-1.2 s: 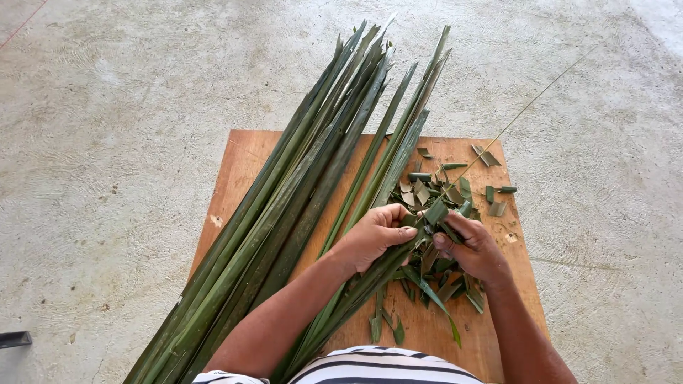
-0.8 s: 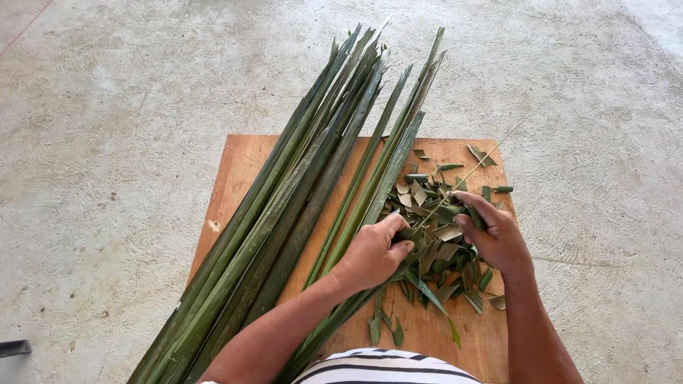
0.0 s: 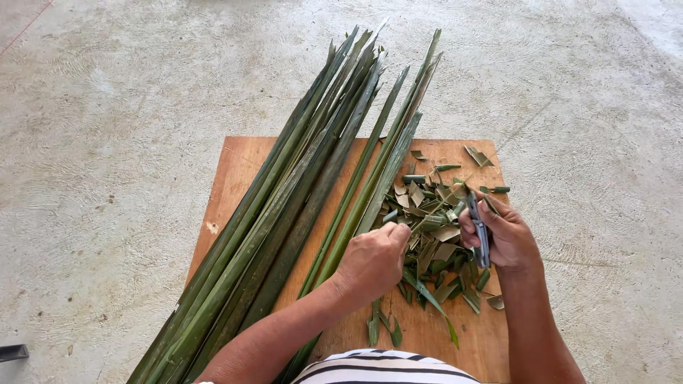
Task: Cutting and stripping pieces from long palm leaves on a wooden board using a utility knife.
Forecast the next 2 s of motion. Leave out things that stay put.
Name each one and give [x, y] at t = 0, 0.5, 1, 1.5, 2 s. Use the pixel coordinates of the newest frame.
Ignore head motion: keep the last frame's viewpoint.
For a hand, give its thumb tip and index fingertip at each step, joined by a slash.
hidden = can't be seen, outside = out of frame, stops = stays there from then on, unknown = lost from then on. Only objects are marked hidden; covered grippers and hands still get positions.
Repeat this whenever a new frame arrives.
grey utility knife: [479, 231] [486, 223] [448, 247] [445, 258] [454, 249]
right hand: [480, 207]/[457, 197] [490, 202]/[463, 191] [445, 223]/[423, 207] [441, 229]/[418, 215] [458, 228]/[430, 213]

